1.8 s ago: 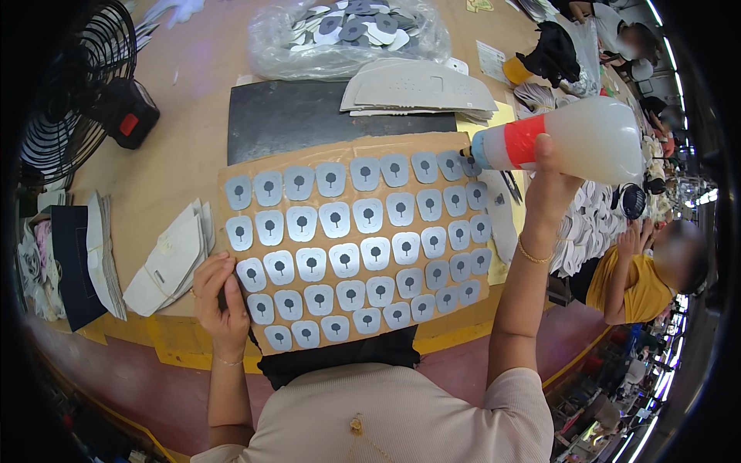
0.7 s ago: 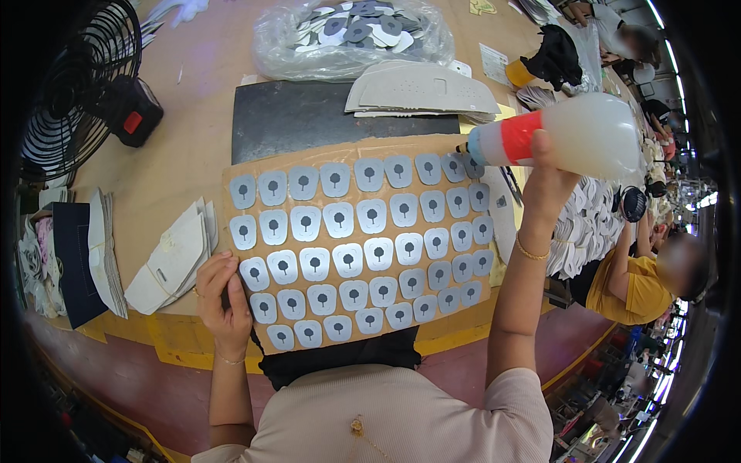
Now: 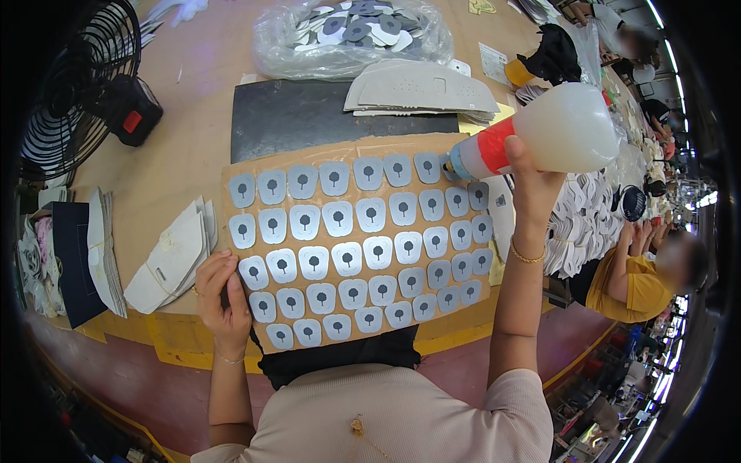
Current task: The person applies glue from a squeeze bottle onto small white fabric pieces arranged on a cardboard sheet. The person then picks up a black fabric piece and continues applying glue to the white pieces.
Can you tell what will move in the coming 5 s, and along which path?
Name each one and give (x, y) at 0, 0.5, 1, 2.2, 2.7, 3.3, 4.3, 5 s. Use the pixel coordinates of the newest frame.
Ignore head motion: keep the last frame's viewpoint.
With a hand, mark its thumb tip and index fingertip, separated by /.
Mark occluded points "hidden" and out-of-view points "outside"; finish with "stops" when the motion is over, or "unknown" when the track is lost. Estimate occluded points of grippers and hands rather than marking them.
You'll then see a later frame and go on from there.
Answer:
translucent glue squeeze bottle with red band and blue cap: (538, 137) (563, 160) (552, 153) (577, 193) (573, 190) (565, 174) (579, 204) (583, 202)
right hand: (501, 139)/(526, 119) (539, 155)/(560, 140) (521, 152)/(547, 135) (561, 186)/(579, 175) (546, 182)/(569, 173) (534, 167)/(558, 157) (578, 201)/(584, 186) (583, 201)/(591, 182)

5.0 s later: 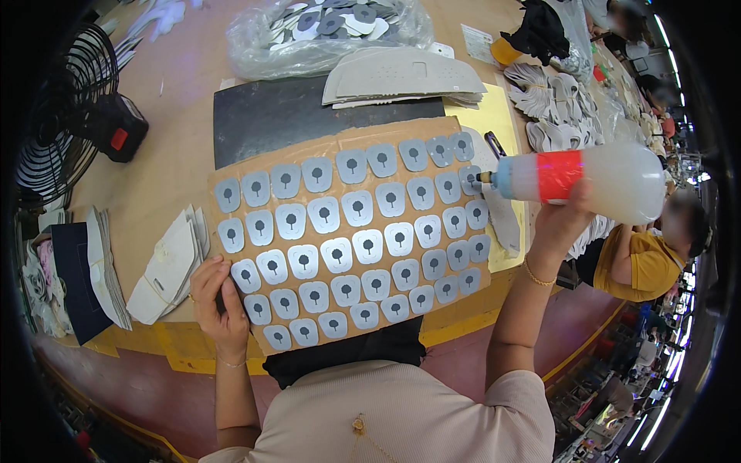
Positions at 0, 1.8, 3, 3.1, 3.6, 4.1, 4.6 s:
translucent glue squeeze bottle with red band and blue cap: (581, 179) (573, 196) (588, 182) (572, 175) (556, 171) (553, 179) (549, 181)
right hand: (581, 179)/(588, 158) (579, 201)/(570, 173) (625, 192)/(601, 156) (579, 174)/(576, 154) (543, 169)/(549, 152) (551, 185)/(554, 156) (532, 181)/(548, 157)

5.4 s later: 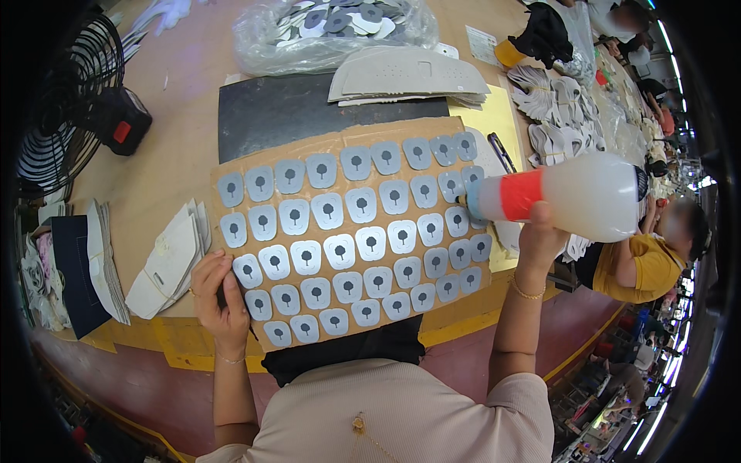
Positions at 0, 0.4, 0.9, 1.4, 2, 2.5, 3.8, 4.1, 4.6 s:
translucent glue squeeze bottle with red band and blue cap: (556, 197) (637, 234) (575, 227) (593, 235) (603, 237) (607, 268) (595, 266) (587, 262) (566, 236)
small pale fabric patch with dark keyhole mark: (478, 221) (478, 221) (478, 221) (477, 205) (474, 206) (466, 204) (464, 212) (466, 213) (471, 211)
right hand: (539, 200)/(558, 172) (653, 241)/(635, 199) (551, 227)/(575, 205) (583, 236)/(596, 206) (630, 246)/(601, 209) (627, 281)/(611, 242) (618, 280)/(597, 243) (603, 279)/(584, 236) (519, 246)/(542, 206)

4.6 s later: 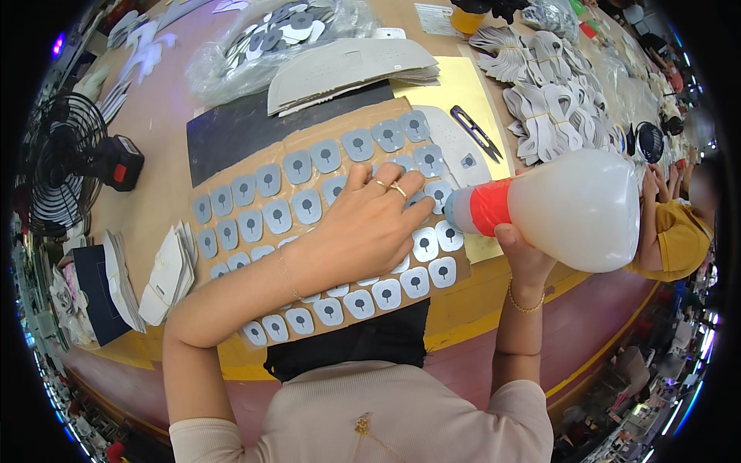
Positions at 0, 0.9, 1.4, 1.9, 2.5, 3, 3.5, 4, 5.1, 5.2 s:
translucent glue squeeze bottle with red band and blue cap: (546, 210) (647, 227) (533, 150) (579, 150) (524, 178) (533, 178) (572, 189) (520, 210) (531, 163) (521, 161)
left hand: (403, 228)/(424, 206) (398, 244)/(421, 221) (332, 299)/(349, 274) (185, 292)/(170, 273) (183, 301)/(178, 287) (182, 294)/(168, 283) (181, 294)/(162, 284) (186, 292)/(166, 285) stops
right hand: (481, 229)/(514, 177) (670, 250)/(651, 198) (462, 175)/(497, 132) (579, 157)/(574, 121) (467, 200)/(511, 155) (494, 194)/(522, 155) (570, 203)/(568, 152) (474, 231)/(512, 170) (501, 174)/(529, 138) (481, 174)/(514, 139)

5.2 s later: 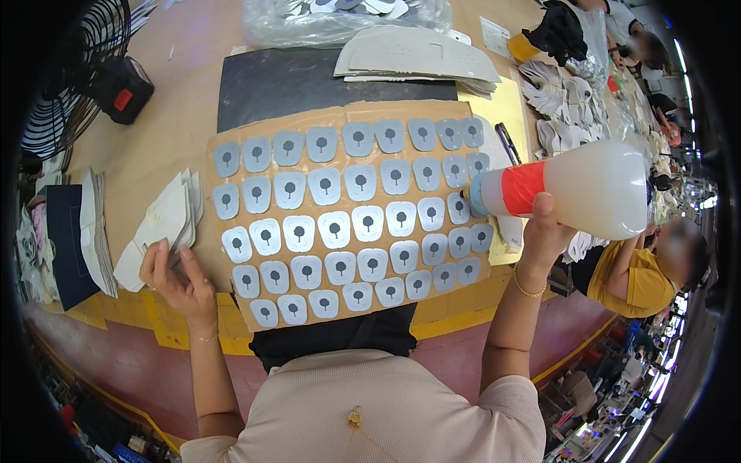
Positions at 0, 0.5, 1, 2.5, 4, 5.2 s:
translucent glue squeeze bottle with red band and blue cap: (560, 190) (621, 212) (570, 170) (576, 178) (645, 210) (572, 142)
left hand: (184, 252)/(162, 241) (184, 253)/(163, 240) (186, 251)/(168, 242) (188, 252)/(175, 241) (189, 252)/(179, 239) unknown
right hand: (531, 193)/(553, 169) (647, 241)/(633, 186) (559, 173)/(573, 144) (573, 190)/(579, 149) (678, 244)/(657, 174) (570, 146)/(572, 119)

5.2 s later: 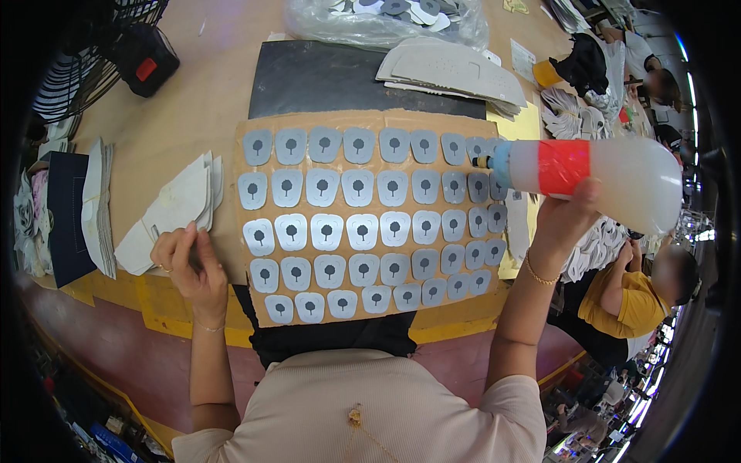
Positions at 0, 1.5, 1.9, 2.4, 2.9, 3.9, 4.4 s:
translucent glue squeeze bottle with red band and blue cap: (588, 174) (550, 116) (599, 145) (645, 183) (550, 132) (566, 146) (619, 168)
right hand: (588, 178)/(589, 151) (517, 109)/(542, 97) (634, 166)/(610, 119) (670, 217)/(651, 148) (506, 133)/(534, 116) (545, 142)/(566, 128) (655, 196)/(639, 154)

